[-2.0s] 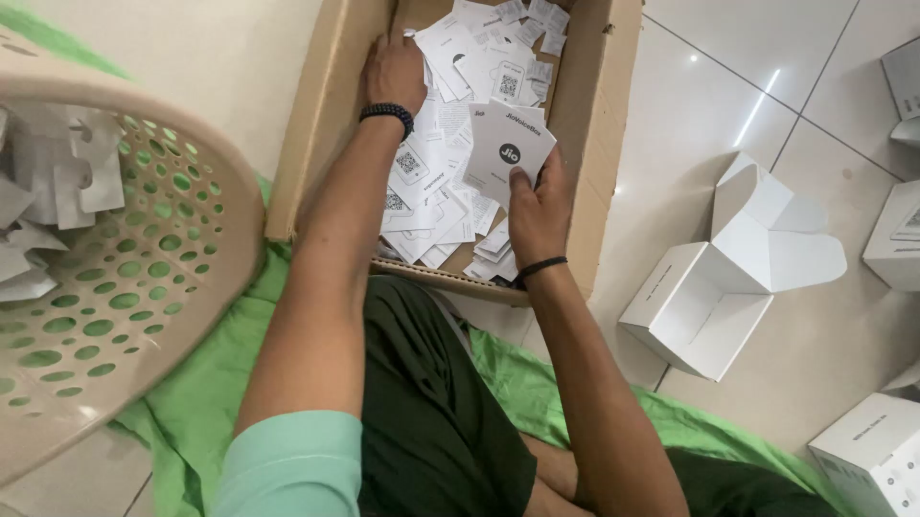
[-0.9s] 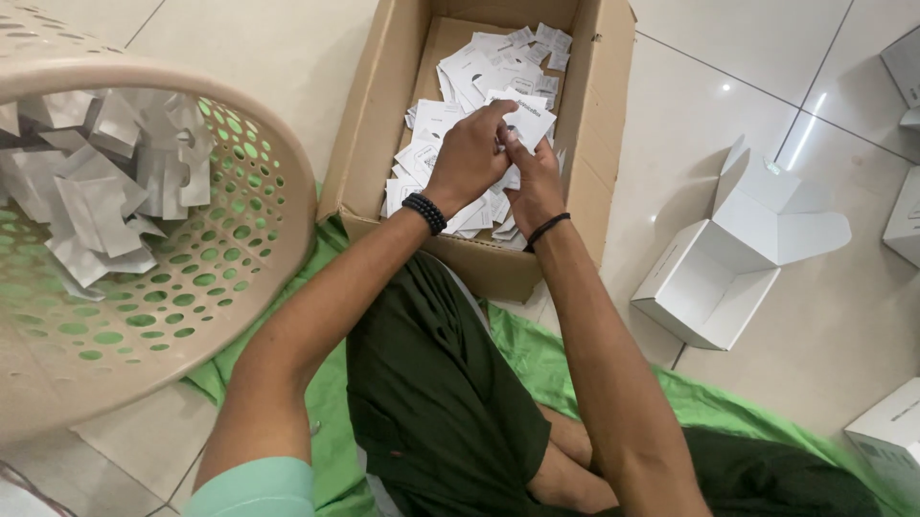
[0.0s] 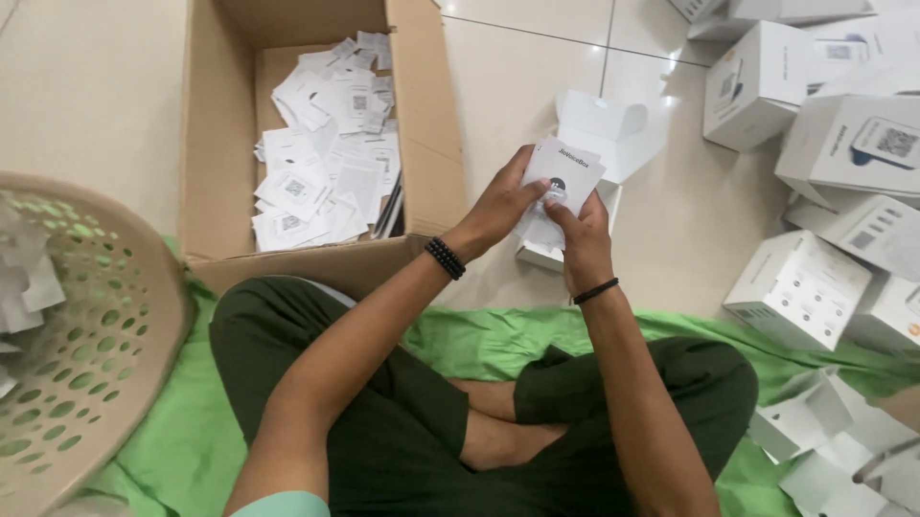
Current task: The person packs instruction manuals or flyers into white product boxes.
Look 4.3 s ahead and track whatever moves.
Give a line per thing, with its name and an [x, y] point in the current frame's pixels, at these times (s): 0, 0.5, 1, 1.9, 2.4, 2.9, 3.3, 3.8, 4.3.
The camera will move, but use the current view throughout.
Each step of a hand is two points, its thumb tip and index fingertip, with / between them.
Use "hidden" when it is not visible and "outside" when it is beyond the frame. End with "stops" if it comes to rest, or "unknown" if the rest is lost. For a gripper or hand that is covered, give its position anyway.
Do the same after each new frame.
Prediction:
stack of white Jio leaflets: [558, 187] [574, 220] hidden hidden [562, 238] [562, 238] hidden hidden hidden
white product box: [592, 194] [580, 210] [586, 220] stops
small folded cardboard insert: hidden hidden hidden outside outside [412, 175] [586, 206] [586, 208] [572, 217]
left hand: [547, 182]/[556, 156] [537, 213]/[534, 178] [538, 200]/[525, 170] outside outside [389, 202]/[381, 166] [537, 238]/[530, 198] [543, 252]/[541, 222] [766, 336]/[780, 311]
right hand: [551, 203]/[556, 175] [571, 226]/[596, 188] [556, 194]/[575, 158] [111, 352]/[93, 315] [114, 321]/[102, 292] [429, 190]/[445, 149] [609, 200]/[610, 174] [607, 206]/[607, 182] [764, 353]/[791, 339]

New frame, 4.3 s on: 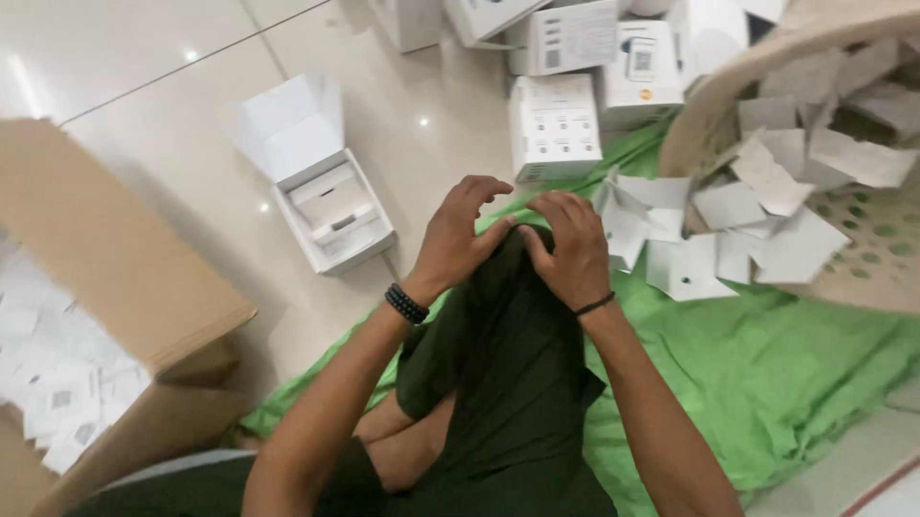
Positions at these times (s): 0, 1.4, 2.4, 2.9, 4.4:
white cardboard tray insert: hidden [392, 210] [360, 199] [337, 201] [326, 221]
left hand: [510, 220]/[507, 189] [354, 266]/[314, 194] [328, 256]/[279, 185] [333, 248]/[283, 192] [289, 188]/[237, 172]
right hand: [527, 230]/[533, 205] [445, 167]/[432, 151] [394, 176]/[379, 174] [363, 172]/[354, 151] [351, 167]/[367, 152]

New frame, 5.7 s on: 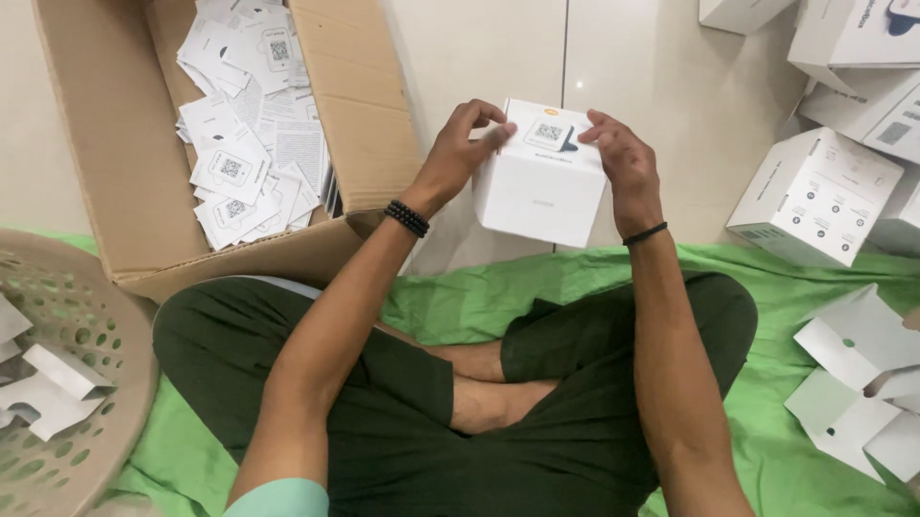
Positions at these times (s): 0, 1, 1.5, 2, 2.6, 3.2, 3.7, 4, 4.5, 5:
white product box: [542, 172] [578, 152] hidden hidden hidden hidden hidden hidden hidden hidden
white product box: [815, 195] [815, 195] [815, 195] [815, 195] [815, 195] [819, 221] [609, 232] [568, 246] [559, 234] [566, 168]
white product box: [870, 112] [870, 112] [870, 112] [870, 112] [870, 112] [870, 112] [637, 127] outside stops
left hand: [499, 114]/[502, 117] [471, 220]/[462, 149] [470, 243]/[465, 163] [485, 252]/[483, 173] [755, 212]/[748, 165] [773, 224]/[775, 146] [584, 231]/[581, 155] [544, 254]/[536, 177] [522, 233]/[513, 175] [530, 230]/[514, 189]
right hand: [603, 134]/[585, 134] [600, 177]/[641, 165] outside [590, 138]/[594, 118] [836, 222]/[858, 219] [848, 229]/[881, 223] [667, 180]/[665, 179] [614, 166]/[687, 111] [587, 211]/[612, 171] [601, 206]/[622, 171]

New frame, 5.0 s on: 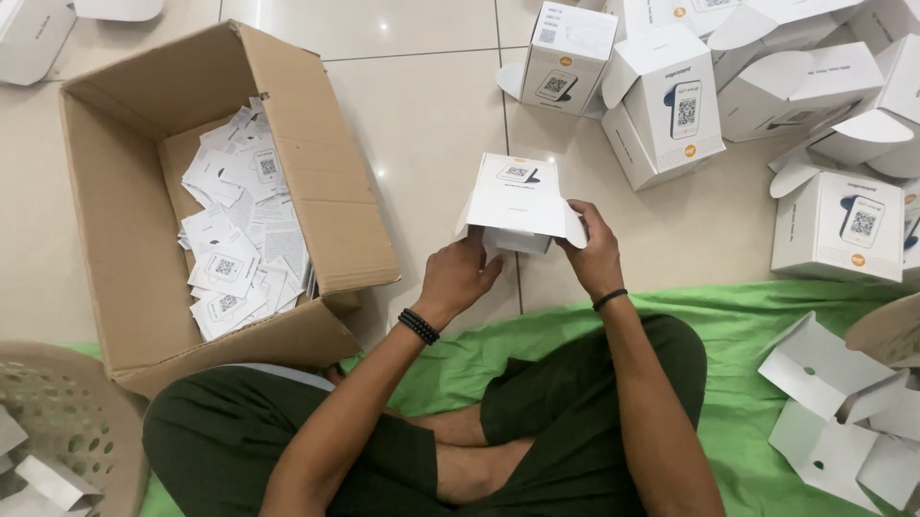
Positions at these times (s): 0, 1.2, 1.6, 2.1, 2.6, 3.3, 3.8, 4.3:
white product box: [520, 208] [491, 230] stops
stack of white QR-code leaflets: hidden hidden hidden hidden [215, 219] [253, 225] [253, 223] [258, 217]
left hand: [499, 262]/[482, 231] [502, 294]/[508, 288] [347, 210]/[342, 203] [247, 266]/[250, 249] [195, 212]/[191, 204] [228, 270]/[196, 220] [194, 205]/[201, 202] [218, 249]/[218, 236]
right hand: [555, 235]/[566, 204] [527, 236]/[530, 208] [434, 235]/[431, 215] [209, 258]/[204, 248] [236, 221]/[247, 182] [248, 214]/[245, 197] [250, 205]/[253, 197] [236, 207]/[240, 192]

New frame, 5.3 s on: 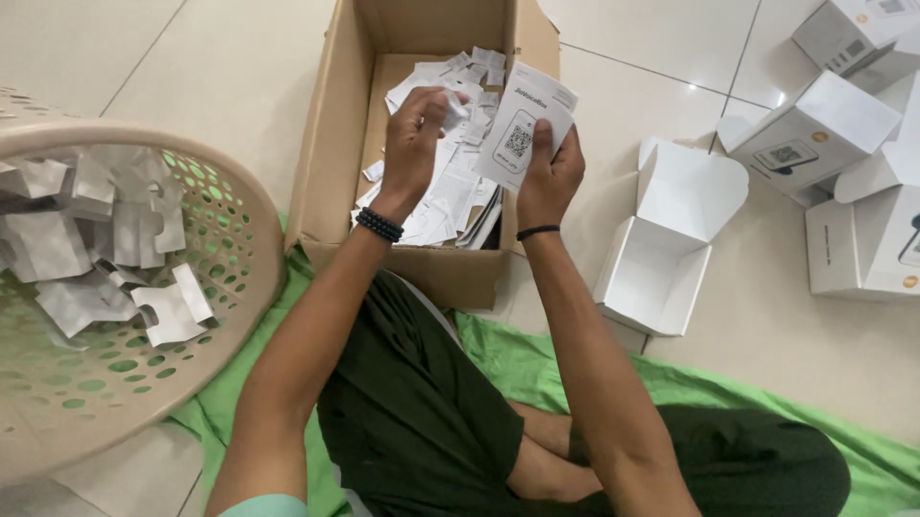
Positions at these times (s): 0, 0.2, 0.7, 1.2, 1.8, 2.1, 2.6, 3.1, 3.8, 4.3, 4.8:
stack of white QR-code leaflets: [523, 129] [572, 166] [657, 255] [654, 270] [651, 287] [651, 287] [651, 287] [651, 287] hidden hidden hidden
small folded cardboard insert: [172, 304] [172, 304] [172, 304] [172, 304] [167, 326] [179, 314] [415, 203] [721, 230] [658, 247] [640, 242] [640, 242]
left hand: [443, 98]/[463, 104] [561, 150]/[572, 152] [630, 246]/[644, 229] [546, 171]/[544, 147] [137, 312]/[119, 303] [151, 333]/[110, 307] [382, 212]/[345, 151] [683, 263]/[693, 204] [657, 284]/[664, 260] [841, 354]/[853, 334] outside/[916, 449]
right hand: [542, 122]/[534, 121] [598, 153]/[578, 147] [658, 258]/[694, 231] [599, 213]/[636, 177] [171, 325]/[154, 276] [217, 293]/[205, 256] [456, 212]/[453, 189] [762, 236]/[779, 206] [695, 247]/[697, 229] [853, 389]/[875, 379] outside

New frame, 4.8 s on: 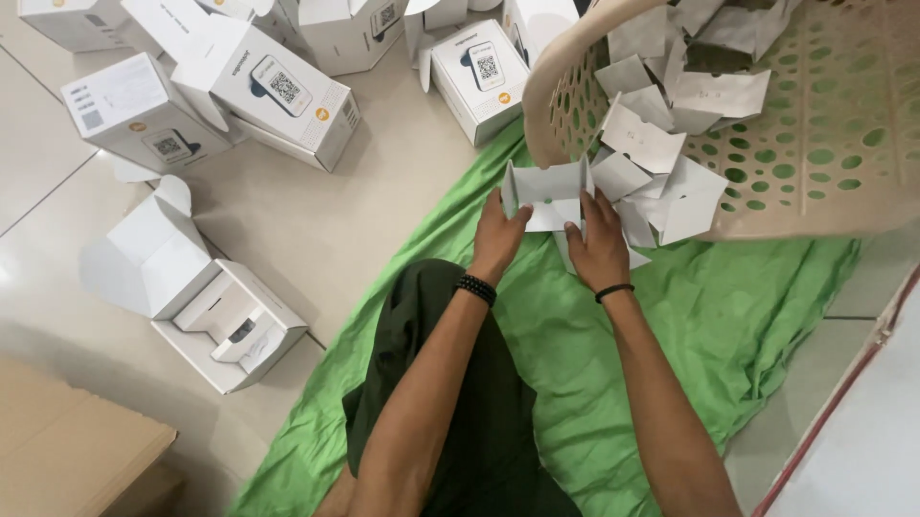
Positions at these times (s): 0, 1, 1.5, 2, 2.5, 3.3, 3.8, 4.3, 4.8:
white product box: [218, 316] [218, 316] [218, 316] [218, 316] [218, 316] [217, 332] [182, 348] [213, 332] [177, 362]
white cardboard tray insert: [548, 194] [231, 291] [32, 430] [41, 431] [70, 415] [9, 461] [9, 461] [9, 461] hidden
left hand: [529, 203]/[502, 179] [297, 342]/[212, 272] [144, 395]/[85, 335] [191, 386]/[121, 335] [214, 370]/[143, 334] [120, 328]/[107, 313] [31, 389]/[72, 326] [66, 393]/[135, 343] [53, 402]/[127, 348]
right hand: [569, 227]/[582, 194] [298, 286]/[270, 282] [220, 269]/[202, 249] [201, 290]/[200, 296] [226, 314]/[209, 305] [190, 271]/[175, 241] [153, 257]/[151, 240] [235, 253]/[224, 259] [199, 273]/[171, 264]

